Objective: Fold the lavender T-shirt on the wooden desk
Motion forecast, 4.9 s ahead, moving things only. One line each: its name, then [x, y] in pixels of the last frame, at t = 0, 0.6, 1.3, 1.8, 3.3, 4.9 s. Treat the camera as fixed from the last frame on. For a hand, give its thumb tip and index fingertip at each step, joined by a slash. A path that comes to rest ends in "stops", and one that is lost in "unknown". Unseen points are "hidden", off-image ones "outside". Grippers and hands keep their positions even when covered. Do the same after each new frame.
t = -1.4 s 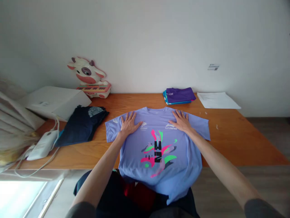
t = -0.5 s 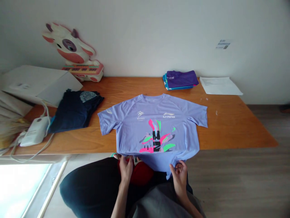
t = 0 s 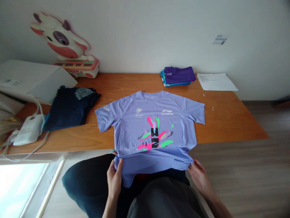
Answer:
lavender T-shirt: [154, 133] [154, 139] [152, 142] [153, 138] [152, 150] [149, 147]
left hand: [122, 160]/[122, 158] [125, 178]/[126, 175] [119, 200]/[118, 193] [118, 183]/[117, 181] unknown
right hand: [191, 162]/[190, 161] [188, 177]/[184, 170] [177, 183]/[176, 176] [166, 173]/[165, 175] [204, 191]/[200, 186] [187, 207]/[179, 201]

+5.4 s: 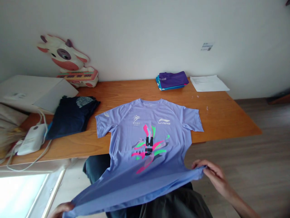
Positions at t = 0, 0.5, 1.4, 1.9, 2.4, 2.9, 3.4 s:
lavender T-shirt: [149, 150] [150, 130] stops
right hand: [203, 167]/[197, 167] [191, 134]/[189, 134] [191, 134]/[190, 132] [194, 115]/[197, 114] [190, 114]/[191, 109] [176, 115]/[172, 111] [170, 116]/[173, 107]

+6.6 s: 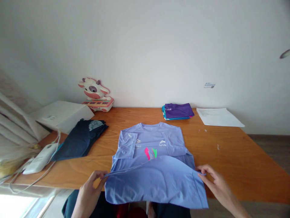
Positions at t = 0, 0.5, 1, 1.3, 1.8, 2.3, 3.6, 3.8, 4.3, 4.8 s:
lavender T-shirt: [153, 165] [152, 157] [151, 151] [151, 151] [149, 154] [150, 158] [151, 153] [151, 153] [150, 155] [147, 160]
left hand: [108, 177]/[104, 178] [111, 135]/[110, 132] [111, 159]/[110, 158] [112, 173]/[110, 173] [110, 177]/[107, 172] [106, 188]/[105, 185] [116, 144]/[115, 142] [116, 148]/[113, 145] [118, 146]/[115, 140] [102, 156]/[100, 152]
right hand: [200, 174]/[203, 176] [189, 132]/[189, 131] [191, 161]/[194, 158] [192, 175]/[196, 175] [195, 177]/[199, 173] [198, 185]/[198, 181] [179, 140]/[180, 139] [178, 144]/[181, 140] [180, 145]/[181, 141] [190, 157]/[190, 154]

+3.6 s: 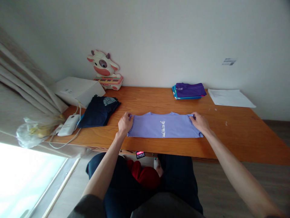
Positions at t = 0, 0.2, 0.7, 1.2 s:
left hand: [133, 117]/[131, 115] [133, 120]/[129, 118] [134, 119]/[131, 114] [124, 123]/[121, 121]
right hand: [191, 116]/[191, 115] [189, 119]/[192, 117] [192, 119]/[193, 116] [204, 127]/[202, 125]

